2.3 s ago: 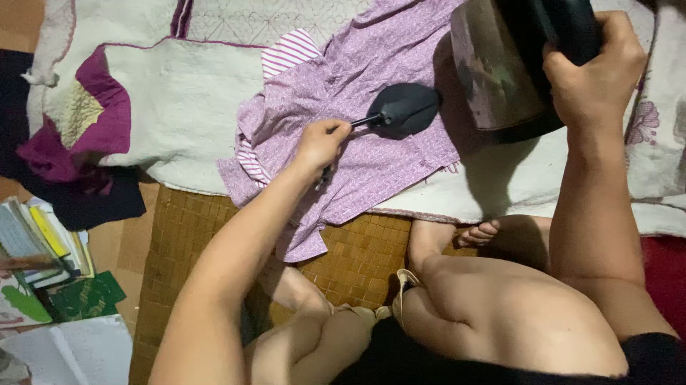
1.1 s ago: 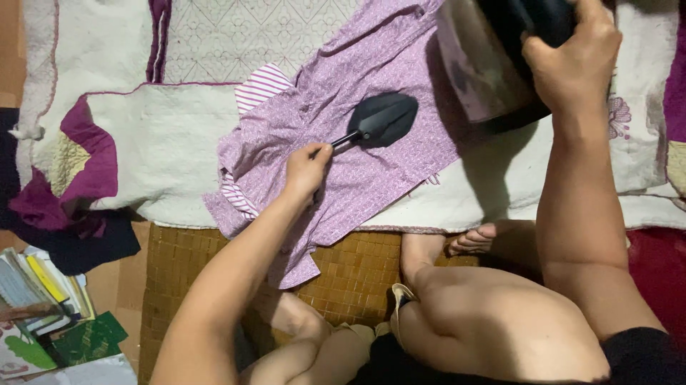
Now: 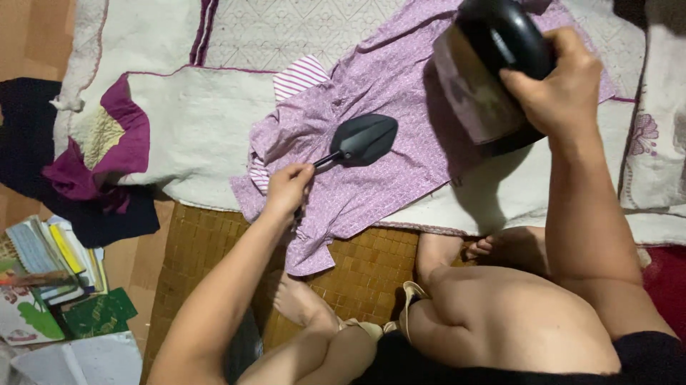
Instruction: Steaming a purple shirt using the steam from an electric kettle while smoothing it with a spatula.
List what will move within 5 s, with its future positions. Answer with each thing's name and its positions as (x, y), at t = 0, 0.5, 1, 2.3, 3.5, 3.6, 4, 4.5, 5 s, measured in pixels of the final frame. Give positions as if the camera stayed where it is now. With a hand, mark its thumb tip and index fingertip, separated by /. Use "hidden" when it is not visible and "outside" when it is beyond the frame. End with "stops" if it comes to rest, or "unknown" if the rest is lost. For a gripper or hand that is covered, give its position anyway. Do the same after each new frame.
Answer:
steel electric kettle with black handle: (495, 75) (484, 90) (537, 94) (574, 92) (610, 89) (610, 89) (580, 94) (462, 121) (458, 118)
black spatula-shaped side mirror with stem: (357, 142) (365, 145) (425, 140) (431, 103) (499, 78) (489, 92) (434, 148) (353, 182) (341, 193)
left hand: (312, 169)/(316, 175) (322, 169)/(327, 174) (379, 155)/(380, 159) (382, 126)/(382, 128) (452, 105)/(447, 108) (440, 117)/(436, 118) (385, 156)/(382, 156) (301, 194)/(301, 191) (291, 203)/(290, 199)
right hand: (515, 77)/(539, 54) (515, 88)/(537, 68) (569, 92)/(592, 71) (617, 84)/(635, 76) (653, 94)/(678, 83) (655, 94)/(675, 89) (611, 86)/(642, 75) (482, 122)/(507, 99) (488, 115)/(512, 96)

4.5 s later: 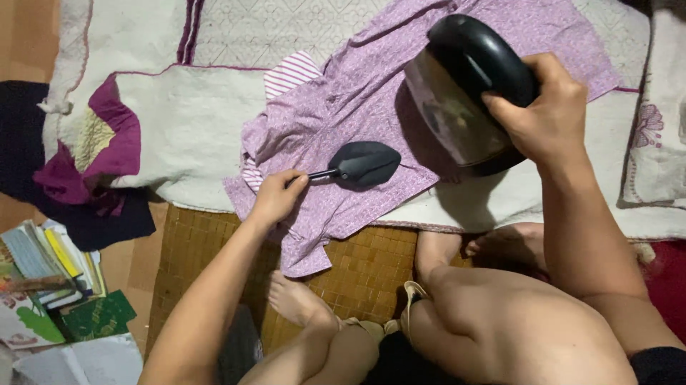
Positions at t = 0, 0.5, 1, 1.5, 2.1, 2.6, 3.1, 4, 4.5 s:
steel electric kettle with black handle: (472, 96) (469, 93) (561, 74) (600, 70) (475, 90) (411, 120) (349, 157) (364, 156) (396, 123)
black spatula-shaped side mirror with stem: (358, 166) (345, 177) (407, 154) (472, 145) (368, 171) (303, 193) (285, 208) (299, 186) (341, 168)
left hand: (305, 179)/(304, 176) (295, 188)/(293, 184) (357, 163)/(356, 162) (425, 151)/(422, 151) (320, 183)/(317, 180) (259, 221)/(261, 220) (242, 242)/(245, 240) (255, 218)/(258, 216) (294, 186)/(294, 186)
right hand: (492, 97)/(519, 72) (499, 90)/(524, 68) (599, 66)/(619, 50) (647, 65)/(685, 38) (498, 93)/(517, 71) (431, 129)/(449, 109) (371, 166)/(381, 139) (392, 162)/(401, 130) (427, 134)/(440, 102)

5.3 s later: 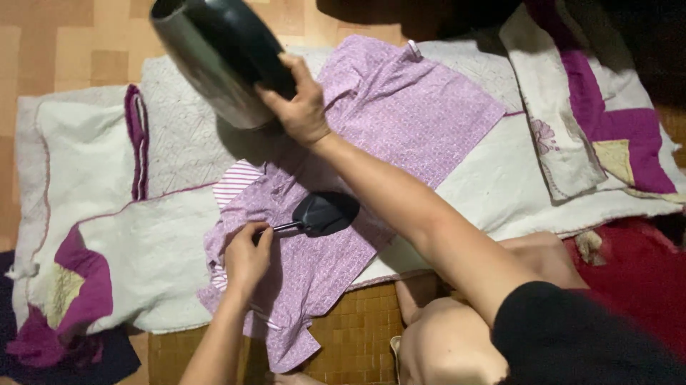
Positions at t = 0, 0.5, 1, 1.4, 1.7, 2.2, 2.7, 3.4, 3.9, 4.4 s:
steel electric kettle with black handle: (223, 62) (265, 93) (265, 97) (265, 97) (265, 97) (265, 97) (265, 97) (262, 104) (301, 125) (373, 138)
black spatula-shaped side mirror with stem: (319, 215) (328, 216) (328, 216) (328, 216) (328, 216) (328, 216) (328, 216) (327, 225) (296, 209) (292, 199)
left hand: (269, 228)/(265, 225) (324, 218)/(316, 202) (347, 191)/(336, 176) (351, 192)/(339, 178) (355, 186)/(342, 173) (354, 199)/(343, 184) (287, 234)/(278, 216) (293, 244)/(282, 236) (272, 240)/(261, 239) (269, 241)/(262, 241)
right hand: (260, 88)/(275, 58) (305, 166)/(314, 139) (383, 154)/(404, 116) (426, 132)/(420, 115) (472, 129)/(439, 117) (454, 139)/(433, 129) (367, 166)/(361, 149) (299, 173)/(304, 153) (342, 166)/(340, 140) (408, 165)/(410, 142)

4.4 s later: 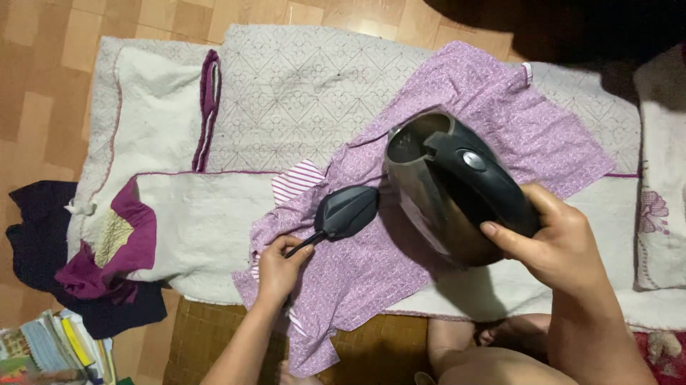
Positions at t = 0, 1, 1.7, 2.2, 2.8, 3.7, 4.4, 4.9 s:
steel electric kettle with black handle: (454, 187) (428, 222) (541, 158) (538, 150) (488, 162) (392, 213) stops
black spatula-shaped side mirror with stem: (343, 215) (334, 252) (395, 208) (420, 188) (320, 250) (315, 248) (278, 283) (325, 272)
left hand: (309, 249)/(303, 247) (310, 283)/(309, 279) (368, 232)/(367, 233) (397, 214)/(396, 215) (295, 276)/(293, 271) (298, 275)/(296, 272) (247, 297)/(247, 294) (298, 277)/(296, 274)
right hand: (487, 228)/(495, 201) (435, 227)/(438, 194) (568, 142)/(590, 113) (574, 141)/(581, 141) (512, 165)/(523, 162) (411, 209)/(418, 198) stops

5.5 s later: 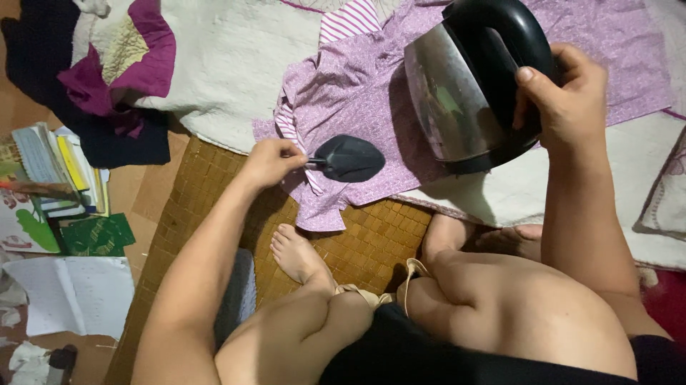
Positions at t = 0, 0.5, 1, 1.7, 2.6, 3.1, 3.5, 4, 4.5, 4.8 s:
steel electric kettle with black handle: (478, 86) (492, 83) (545, 76) (618, 76) outside outside (671, 83) (542, 82) (471, 100) (503, 83)
black spatula-shaped side mirror with stem: (343, 159) (381, 154) (390, 110) (451, 96) (545, 62) (550, 66) (501, 97) (398, 131) (348, 137) (354, 135)
left hand: (304, 161)/(299, 159) (348, 153)/(342, 148) (349, 126)/(346, 128) (411, 112)/(409, 117) (507, 85)/(501, 95) (504, 99)/(505, 106) (456, 122)/(455, 129) (356, 153)/(356, 156) (308, 162)/(310, 160) (315, 160)/(316, 159)
right hand: (522, 72)/(525, 66) (543, 72)/(543, 68) (593, 67)/(598, 67) (672, 68)/(671, 75) outside outside outside (556, 87)/(574, 63) (491, 106)/(503, 78) (530, 81)/(538, 64)

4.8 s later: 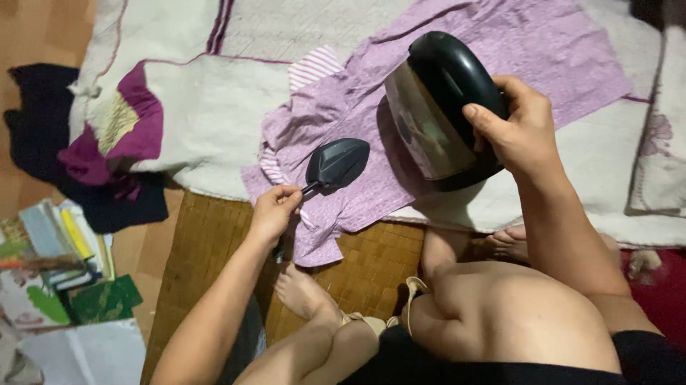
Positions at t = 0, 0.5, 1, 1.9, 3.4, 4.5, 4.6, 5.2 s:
steel electric kettle with black handle: (446, 111) (564, 80) (645, 72) (498, 97) (460, 108) (512, 96) (510, 98) (480, 111)
black spatula-shaped side mirror with stem: (333, 167) (406, 126) (479, 100) (399, 162) (391, 192) (366, 133) (378, 127) (314, 158)
left hand: (300, 195)/(301, 193) (370, 149)/(371, 151) (443, 123)/(443, 126) (361, 180)/(364, 180) (355, 201)/(359, 201) (336, 162)/(341, 157) (349, 155)/(353, 151) (300, 202)/(303, 200)
right hand: (467, 108)/(474, 90) (599, 70)/(604, 63) outside (519, 92)/(531, 74) (484, 100)/(491, 85) (547, 88)/(553, 78) (549, 91)/(554, 81) (522, 102)/(526, 87)

